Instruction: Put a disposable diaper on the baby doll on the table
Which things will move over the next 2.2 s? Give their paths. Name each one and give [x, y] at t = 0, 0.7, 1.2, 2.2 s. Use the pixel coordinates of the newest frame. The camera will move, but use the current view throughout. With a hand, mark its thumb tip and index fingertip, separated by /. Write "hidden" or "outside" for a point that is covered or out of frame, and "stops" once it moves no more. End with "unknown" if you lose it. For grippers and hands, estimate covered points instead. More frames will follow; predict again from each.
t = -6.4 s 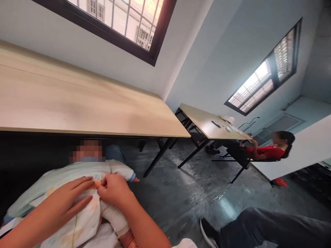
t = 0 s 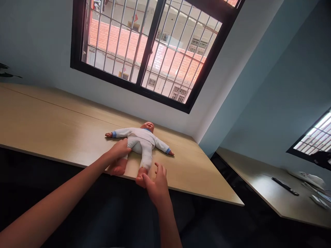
left hand: [132, 145]/[132, 143] [89, 241]/[83, 238] [89, 246]/outside outside
right hand: [144, 175]/[152, 164] outside/[126, 238] outside/[125, 243] outside

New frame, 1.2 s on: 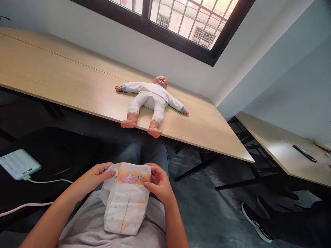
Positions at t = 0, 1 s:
white printed disposable diaper: [127, 198] [122, 213]
left hand: [118, 170]/[118, 176] outside/[130, 235]
right hand: [144, 184]/[145, 172] [138, 199]/[139, 183]

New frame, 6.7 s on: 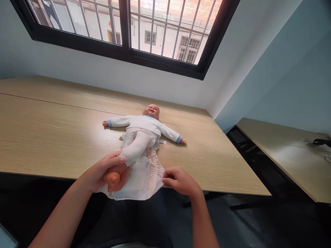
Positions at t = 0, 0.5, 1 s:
white printed disposable diaper: [140, 176] [128, 176] [128, 176]
left hand: [127, 157]/[132, 158] [141, 173]/[140, 162] [54, 201]/[55, 201]
right hand: [165, 180]/[165, 186] [138, 162]/[147, 151] [133, 171]/[151, 153]

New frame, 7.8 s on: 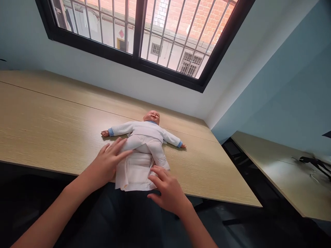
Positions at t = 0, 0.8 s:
white printed disposable diaper: [136, 169] [146, 142]
left hand: [114, 162]/[131, 152] [140, 134]/[139, 134]
right hand: [153, 190]/[148, 179] [162, 134]/[160, 138]

